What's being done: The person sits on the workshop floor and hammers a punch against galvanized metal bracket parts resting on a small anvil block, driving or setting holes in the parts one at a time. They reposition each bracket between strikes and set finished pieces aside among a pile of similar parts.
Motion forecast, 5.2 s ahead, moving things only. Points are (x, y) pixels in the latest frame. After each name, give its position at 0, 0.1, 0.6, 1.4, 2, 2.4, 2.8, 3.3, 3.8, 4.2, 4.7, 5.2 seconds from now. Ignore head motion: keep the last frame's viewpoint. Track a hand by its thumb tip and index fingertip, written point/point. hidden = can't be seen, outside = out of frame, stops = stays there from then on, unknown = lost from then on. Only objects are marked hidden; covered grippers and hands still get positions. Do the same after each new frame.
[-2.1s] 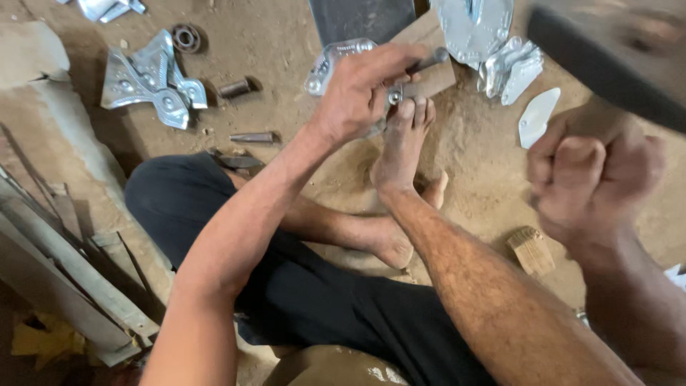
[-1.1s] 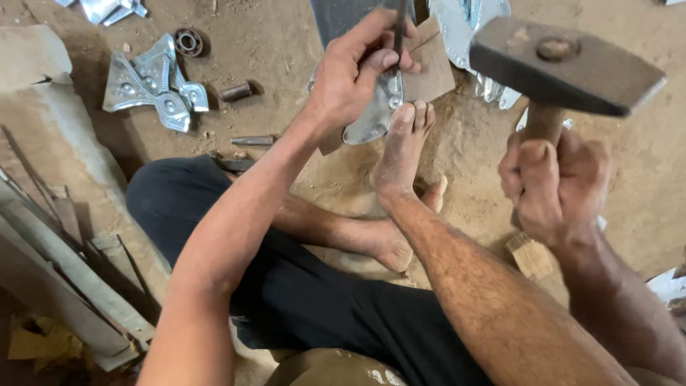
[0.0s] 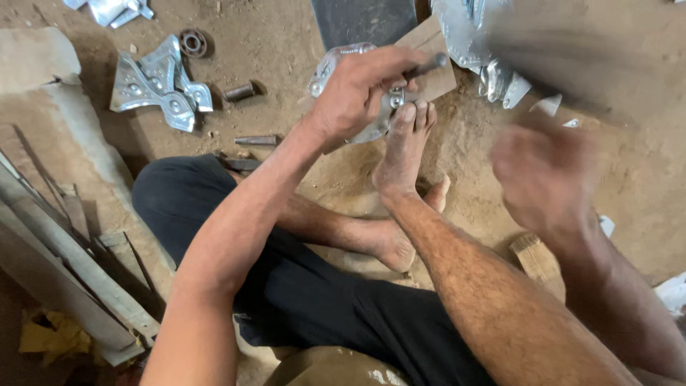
hammer with wooden handle: (557, 80) (517, 76) (446, 156) (446, 156) (441, 145) (498, 134) (485, 100) (603, 53) (574, 55) (590, 52) (583, 62) (558, 59)
steel punch: (427, 66) (423, 66) (355, 23) (304, 4) (305, 14) (383, 27) (394, 30) (412, 37) (416, 42) (414, 45) (416, 51) (376, 24)
large V-shaped galvanized bracket: (348, 71) (348, 71) (369, 92) (370, 70) (342, 68) stops
left hand: (388, 77)/(419, 60) (388, 71)/(419, 57) (366, 80)/(345, 15) (346, 52)/(306, 33) (331, 17)/(315, 10) (375, 51)/(394, 25) (374, 53)/(397, 20) (380, 62)/(407, 31) (378, 69)/(409, 35) (381, 69)/(407, 39) (384, 71)/(407, 46) (377, 48)/(391, 24)
right hand: (539, 150)/(520, 175) (511, 142)/(504, 168) (444, 74)/(463, 40) (462, 109)/(465, 98) (440, 163)/(453, 151) (489, 158)/(500, 162) (494, 137)/(495, 125) (529, 100)/(516, 111) (509, 91)/(518, 128) (543, 109)/(537, 126) (509, 99)/(508, 112) (538, 113)/(519, 134)

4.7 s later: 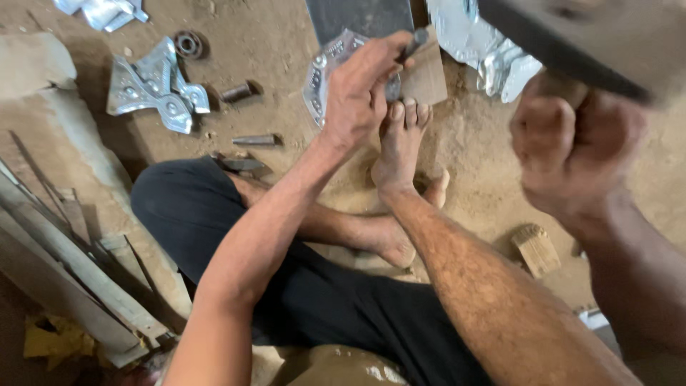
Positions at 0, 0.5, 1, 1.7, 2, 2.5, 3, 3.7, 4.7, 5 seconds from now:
hammer with wooden handle: (579, 54) (551, 51) (473, 44) (609, 48) (492, 114) (463, 140) (466, 142) (523, 43) (500, 31) (570, 56)
steel punch: (412, 46) (371, 19) (392, 40) (403, 44) (361, 13) (331, 35) (388, 31) (412, 41) (414, 49) (415, 53)
large V-shaped galvanized bracket: (339, 64) (339, 64) (339, 64) (339, 64) (339, 64) (360, 64) (338, 65) stops
left hand: (380, 67)/(402, 41) (372, 44)/(386, 19) (374, 60)/(397, 31) (371, 66)/(397, 40) (359, 18)/outside (373, 70)/(324, 40) (374, 53)/(393, 32) (378, 60)/(404, 34) (376, 70)/(406, 43) (378, 75)/(408, 47)
right hand: (506, 93)/(505, 106) (534, 106)/(516, 127) (497, 114)/(501, 130) (561, 101)/(525, 135) (480, 138)/(480, 152) (457, 157)/(464, 165) (459, 156)/(465, 163) (532, 110)/(533, 135) (513, 100)/(522, 129) (506, 105)/(510, 109)

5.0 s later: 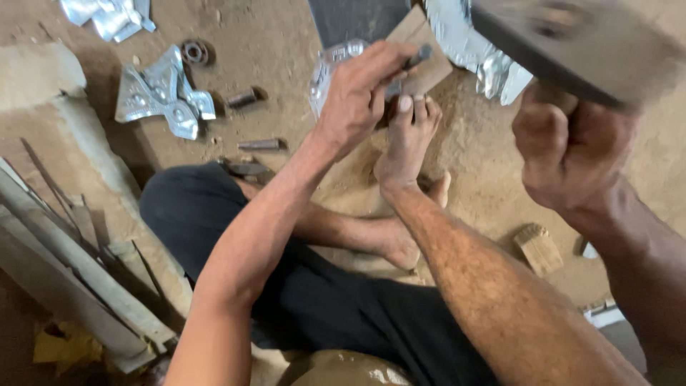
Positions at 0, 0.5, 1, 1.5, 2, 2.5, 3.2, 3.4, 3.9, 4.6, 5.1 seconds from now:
hammer with wooden handle: (568, 59) (530, 71) (587, 72) (531, 52) (538, 99) (521, 143) (523, 137) (526, 134) (487, 119) (624, 88) (494, 70)
steel punch: (416, 58) (420, 63) (404, 49) (415, 60) (392, 45) (351, 3) (358, 4) (356, 14) (410, 56) (417, 65) (418, 62)
large V-shaped galvanized bracket: (339, 66) (339, 66) (339, 66) (339, 66) (339, 66) (392, 55) (405, 47) stops
left hand: (379, 80)/(409, 53) (392, 80)/(409, 57) (378, 67)/(402, 45) (380, 76)/(407, 55) (384, 41)/(401, 22) (381, 62)/(355, 21) (380, 47)/(355, 15) (371, 25)/(369, 13) (389, 71)/(410, 60) (386, 79)/(413, 57) (382, 75)/(410, 56)
right hand: (506, 107)/(510, 111) (507, 116)/(524, 140) (517, 117)/(512, 141) (508, 117)/(510, 146) (492, 133)/(483, 155) (511, 177)/(485, 196) (510, 174)/(487, 196) (511, 173)/(489, 198) (493, 163)/(485, 189) (588, 169)/(551, 184) (517, 143)/(506, 166)

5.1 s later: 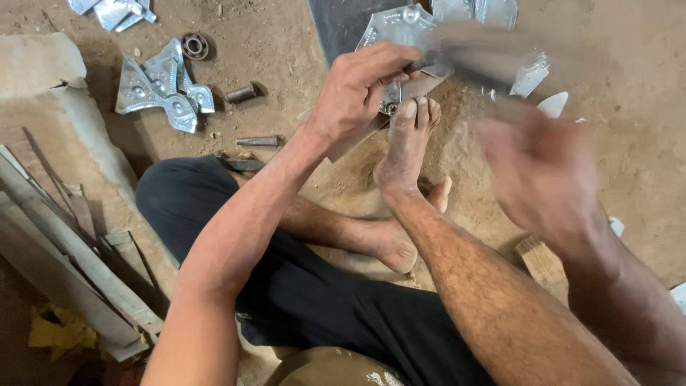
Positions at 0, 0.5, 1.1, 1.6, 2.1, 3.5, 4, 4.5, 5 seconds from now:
hammer with wooden handle: (498, 73) (539, 138) (525, 139) (566, 124) (603, 123) (570, 148) (566, 141) (502, 125) (510, 65)
steel punch: (421, 62) (384, 1) (400, 22) (414, 68) (415, 65) (369, 42) (343, 29) (395, 54) (408, 66)
large V-shaped galvanized bracket: (401, 36) (406, 47) (384, 100) (384, 100) (384, 100) (392, 87) (390, 101) stops
left hand: (384, 74)/(413, 56) (383, 52)/(375, 19) (385, 48)/(403, 34) (388, 79)/(409, 61) (385, 74)/(411, 57) (365, 96)/(354, 59) (368, 51)/(356, 29) (383, 73)/(396, 59) (373, 79)/(400, 58)
right hand: (519, 149)/(508, 172) (518, 181)/(495, 206) (511, 181)/(490, 206) (533, 182)/(514, 188) (527, 152)/(524, 174) (547, 192)/(512, 200) (545, 187)/(512, 200) (503, 171)/(496, 195) (511, 137)/(505, 145)

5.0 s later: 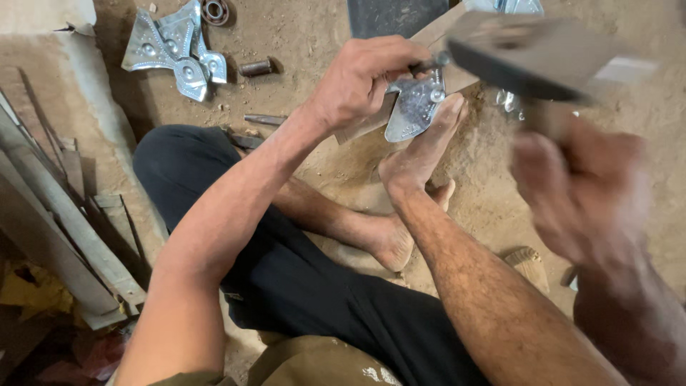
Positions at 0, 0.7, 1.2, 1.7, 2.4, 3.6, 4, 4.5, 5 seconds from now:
hammer with wooden handle: (539, 73) (504, 93) (458, 176) (458, 176) (458, 176) (458, 176) (458, 176) (453, 172) (518, 153)
steel punch: (431, 63) (424, 50) (369, 8) (359, 61) (359, 29) outside (369, 15) (408, 11) (419, 18)
large V-shaped galvanized bracket: (414, 101) (414, 101) (414, 82) (534, 16) (523, 37) stops
small V-shaped galvanized bracket: (560, 146) (560, 146) (560, 146) (560, 146) (542, 145) (409, 57) (415, 79) (406, 72) (406, 72)
brown cardboard piece: (424, 70) (424, 70) (424, 70) (424, 70) (424, 70) (458, 31) (456, 64) stops
left hand: (393, 71)/(424, 53) (391, 59)/(418, 46) (367, 73)/(351, 45) (390, 125)/(360, 44) (368, 102)/(358, 38) (386, 72)/(364, 18) (387, 62)/(374, 14) (407, 27)/outside (410, 41)/(431, 22)
right hand: (531, 144)/(520, 153) (505, 162)/(501, 177) (471, 124)/(490, 101) (539, 25)/(532, 30) (535, 146)/(578, 132) (438, 42)/outside (458, 81)/(474, 56) (452, 192)/(465, 181) (505, 186)/(513, 195)

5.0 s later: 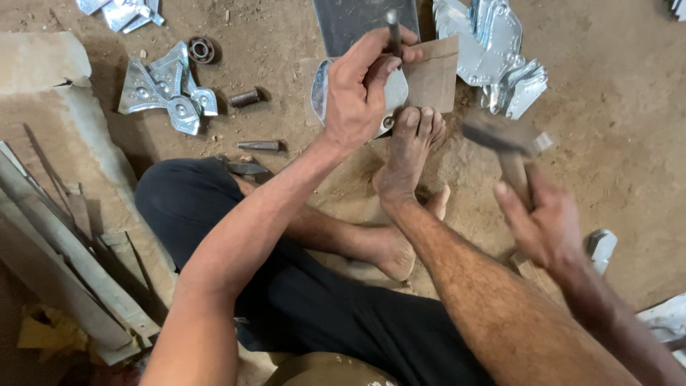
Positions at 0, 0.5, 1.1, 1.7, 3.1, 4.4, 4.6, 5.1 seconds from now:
hammer with wooden handle: (508, 153) (477, 55) (490, 42) (580, 62) (513, 54) (507, 54) (541, 130) (529, 139)
steel punch: (394, 35) (405, 56) (415, 51) (416, 56) (392, 41) (417, 58) (371, 21) (336, 53)
left hand: (389, 58)/(406, 38) (388, 63)/(409, 42) (391, 62)/(415, 44) (388, 72)/(410, 50) (386, 62)/(407, 43) (393, 70)/(413, 55) (373, 31)/(379, 6) (367, 99)/(329, 78)
right hand: (500, 186)/(510, 194) (516, 121)/(519, 137) (522, 116)/(528, 144) (523, 122)/(529, 149) (512, 136)/(517, 148) (511, 141)/(503, 179) (504, 182)/(489, 208) (507, 189)/(481, 203)

